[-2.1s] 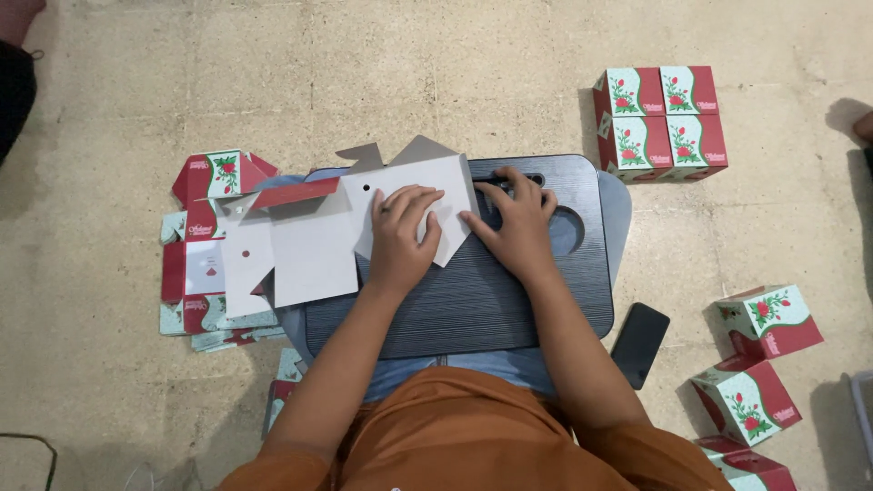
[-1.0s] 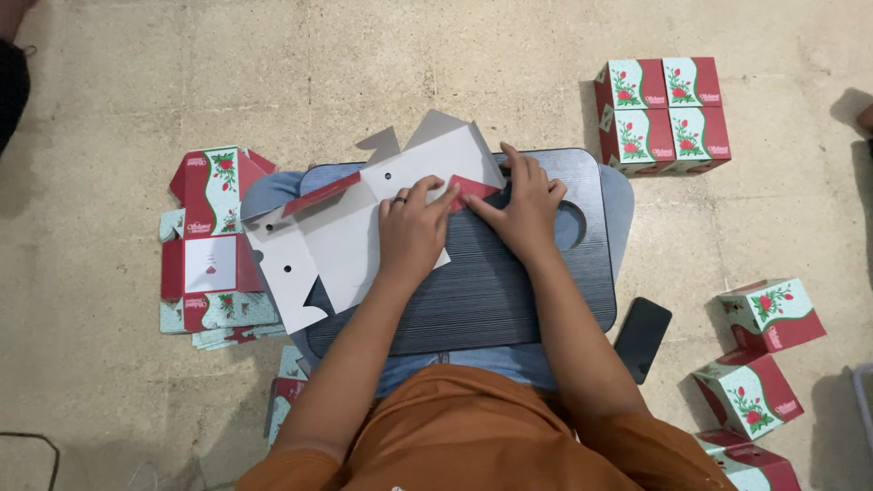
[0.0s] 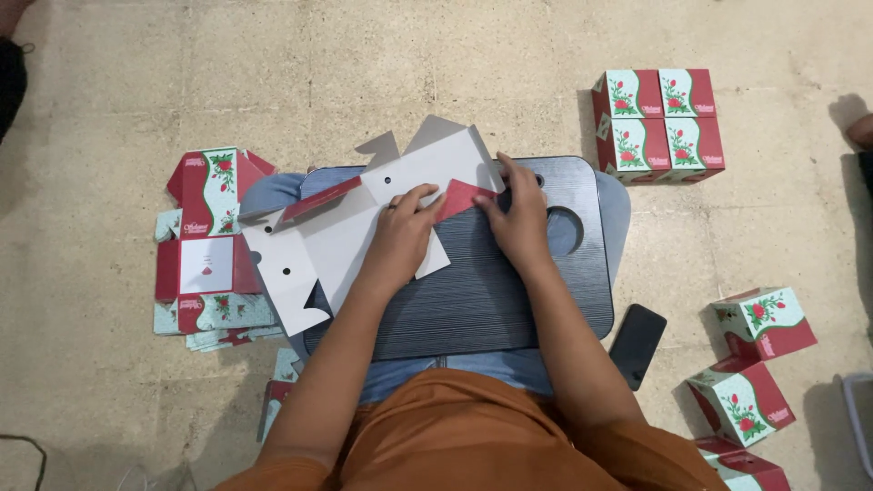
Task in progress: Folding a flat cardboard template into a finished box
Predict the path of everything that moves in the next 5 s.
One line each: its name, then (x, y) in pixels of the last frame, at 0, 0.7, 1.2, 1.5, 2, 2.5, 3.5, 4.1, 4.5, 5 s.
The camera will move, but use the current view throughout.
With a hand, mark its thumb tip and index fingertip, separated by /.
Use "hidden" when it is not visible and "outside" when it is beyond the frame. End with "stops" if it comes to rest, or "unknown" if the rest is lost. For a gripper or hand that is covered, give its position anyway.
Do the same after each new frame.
red and white floral cardboard box template: (368, 224) (368, 223) (389, 209) (393, 204) (393, 200) (395, 199) (393, 198) (414, 192) (450, 154) (453, 169)
left hand: (428, 220)/(447, 195) (422, 215)/(446, 196) (462, 246)/(461, 215) (454, 263)/(457, 224) (429, 208)/(428, 180) (423, 217)/(431, 193) (421, 217)/(424, 182) (428, 199)/(417, 159) (461, 240)/(441, 191) (418, 231)/(430, 209)
right hand: (475, 199)/(498, 153) (454, 210)/(504, 142) (521, 184)/(536, 147) (522, 185)/(526, 154) (457, 209)/(454, 192) (446, 216)/(457, 183) (446, 211)/(467, 190) (446, 213)/(481, 152) (480, 192)/(497, 154) (492, 191)/(517, 154)

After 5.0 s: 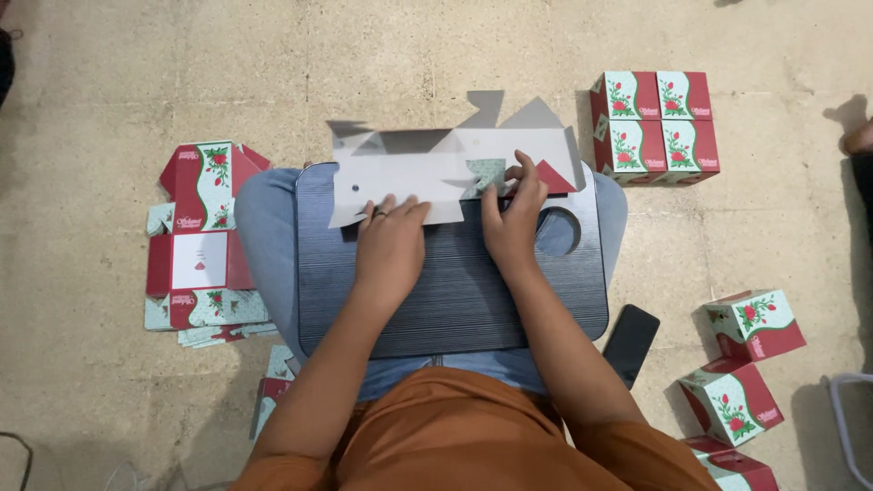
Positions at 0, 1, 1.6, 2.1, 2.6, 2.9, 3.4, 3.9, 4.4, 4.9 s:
red and white floral cardboard box template: (453, 166) (470, 209) (471, 200) (464, 186) (466, 183) (462, 174) (464, 173) (460, 173) (462, 176) (485, 175)
left hand: (417, 229)/(430, 207) (428, 230)/(419, 199) (425, 227)/(417, 192) (422, 210)/(414, 177) (412, 209)/(411, 177) (415, 211)/(397, 182) (415, 220)/(401, 185) (424, 219)/(400, 181) (402, 227)/(399, 197) (428, 244)/(427, 215)
right hand: (492, 189)/(517, 153) (492, 257)/(476, 239) (486, 240)/(476, 221) (478, 223)/(470, 207) (452, 214)/(470, 191) (450, 200)/(464, 169) (459, 208)/(469, 160) (439, 213)/(463, 161) (451, 210)/(457, 181) (470, 214)/(448, 196)

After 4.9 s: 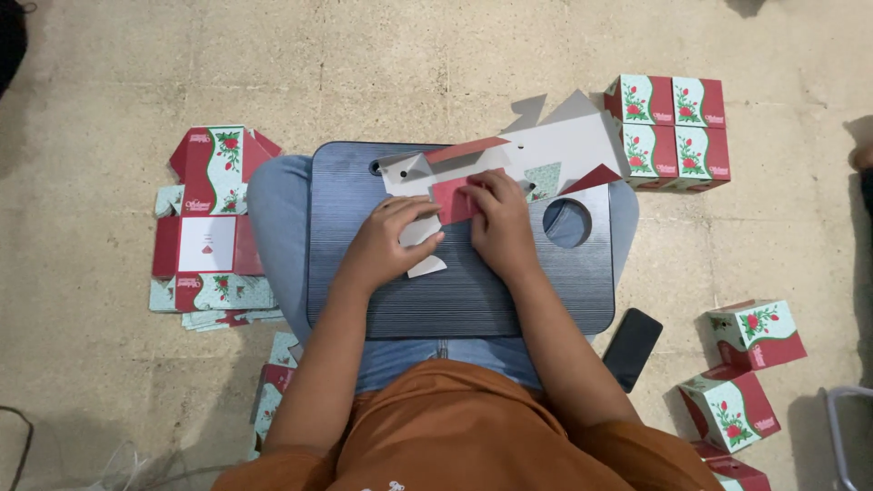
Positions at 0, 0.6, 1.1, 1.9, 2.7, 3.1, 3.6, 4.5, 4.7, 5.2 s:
red and white floral cardboard box template: (501, 170) (531, 163) (526, 161) (521, 162) (520, 161) (522, 159) (523, 160) (498, 157) stops
left hand: (441, 236)/(441, 208) (422, 248)/(444, 206) (435, 217)/(435, 196) (427, 222)/(431, 190) (429, 219)/(429, 190) (436, 218)/(424, 179) (421, 219)/(424, 186) (410, 215)/(406, 180) (419, 214)/(419, 195) (428, 216)/(416, 172)
right hand: (482, 209)/(461, 191) (481, 196)/(470, 176) (475, 199)/(462, 186) (453, 214)/(466, 169) (453, 210)/(463, 172) (459, 208)/(468, 168) (518, 186)/(531, 166) (518, 185)/(559, 145) (516, 187)/(555, 146) (513, 186)/(537, 149)

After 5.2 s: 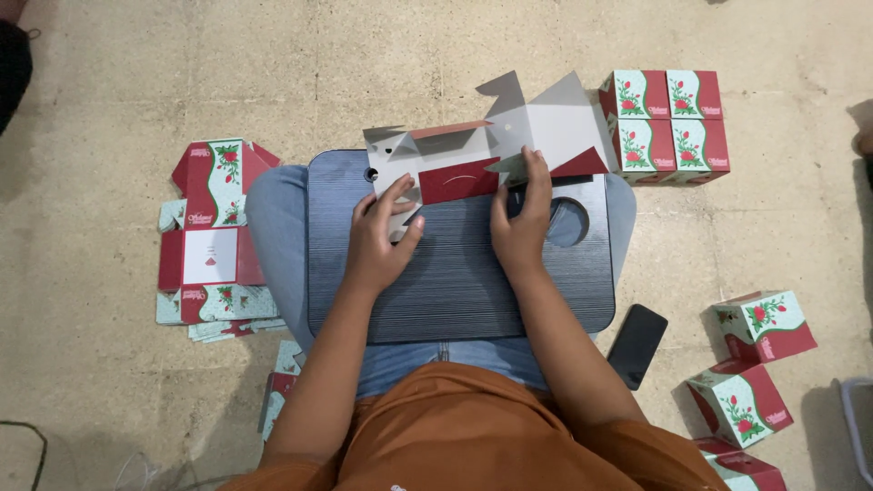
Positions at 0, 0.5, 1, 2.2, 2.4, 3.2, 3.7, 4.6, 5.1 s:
red and white floral cardboard box template: (488, 153) (493, 142) (496, 139) (493, 139) (487, 139) (492, 126) (474, 143) (438, 114) (417, 185)
left hand: (422, 220)/(407, 178) (431, 231)/(423, 185) (430, 229)/(425, 190) (407, 216)/(414, 207) (405, 202)/(403, 185) (425, 210)/(446, 189) (365, 198)/(356, 165) (404, 212)/(343, 161) (384, 199)/(352, 174)
right hand: (506, 187)/(527, 150) (492, 190)/(500, 154) (481, 194)/(477, 164) (478, 200)/(462, 173) (473, 202)/(458, 177) (459, 210)/(450, 177) (461, 213)/(464, 213) (467, 207)/(446, 204) (454, 241)/(449, 213)

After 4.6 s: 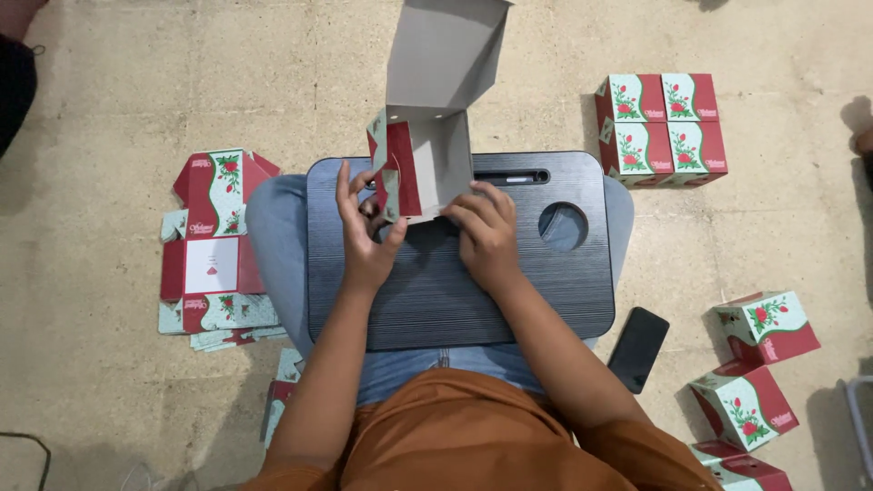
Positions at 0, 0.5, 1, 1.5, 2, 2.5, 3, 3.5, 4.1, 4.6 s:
red and white floral cardboard box template: (434, 123) (414, 192) (381, 171) (375, 166) (387, 162) (382, 165) (386, 168) (392, 162) (387, 163) (395, 165)
left hand: (401, 219)/(341, 170) (382, 207)/(349, 182) (339, 214)/(340, 199) (331, 181)/(265, 184) (360, 214)/(397, 197) (409, 217)/(408, 210) (417, 225)/(428, 200) (416, 227)/(420, 197) (410, 228)/(424, 204) (430, 192)/(434, 193)
right hand: (464, 213)/(443, 211) (452, 247)/(446, 220) (448, 231)/(435, 216) (459, 223)/(444, 220) (457, 215)/(452, 205) (452, 216)/(449, 212) (454, 210)/(452, 203) (473, 196)/(474, 193) (463, 201)/(470, 200) (472, 197)/(479, 195)

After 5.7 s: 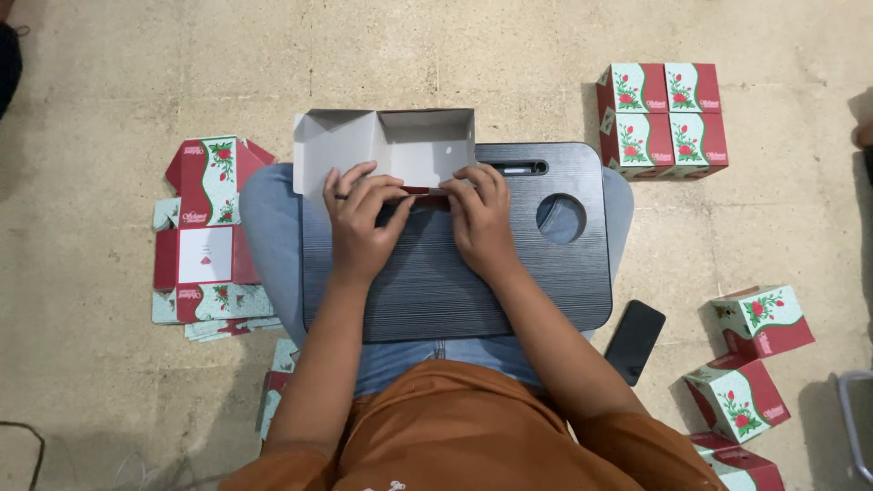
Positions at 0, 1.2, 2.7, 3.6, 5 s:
red and white floral cardboard box template: (385, 153) (392, 155) (451, 228) (421, 156) (475, 140)
left hand: (411, 197)/(404, 198) (423, 223)/(440, 207) (406, 197)/(416, 175) (358, 170)/(360, 174) (436, 202)/(437, 213)
right hand: (455, 195)/(441, 184) (458, 191)/(452, 180) (479, 189)/(475, 193) (553, 166)/(497, 150) (496, 179)/(470, 212)

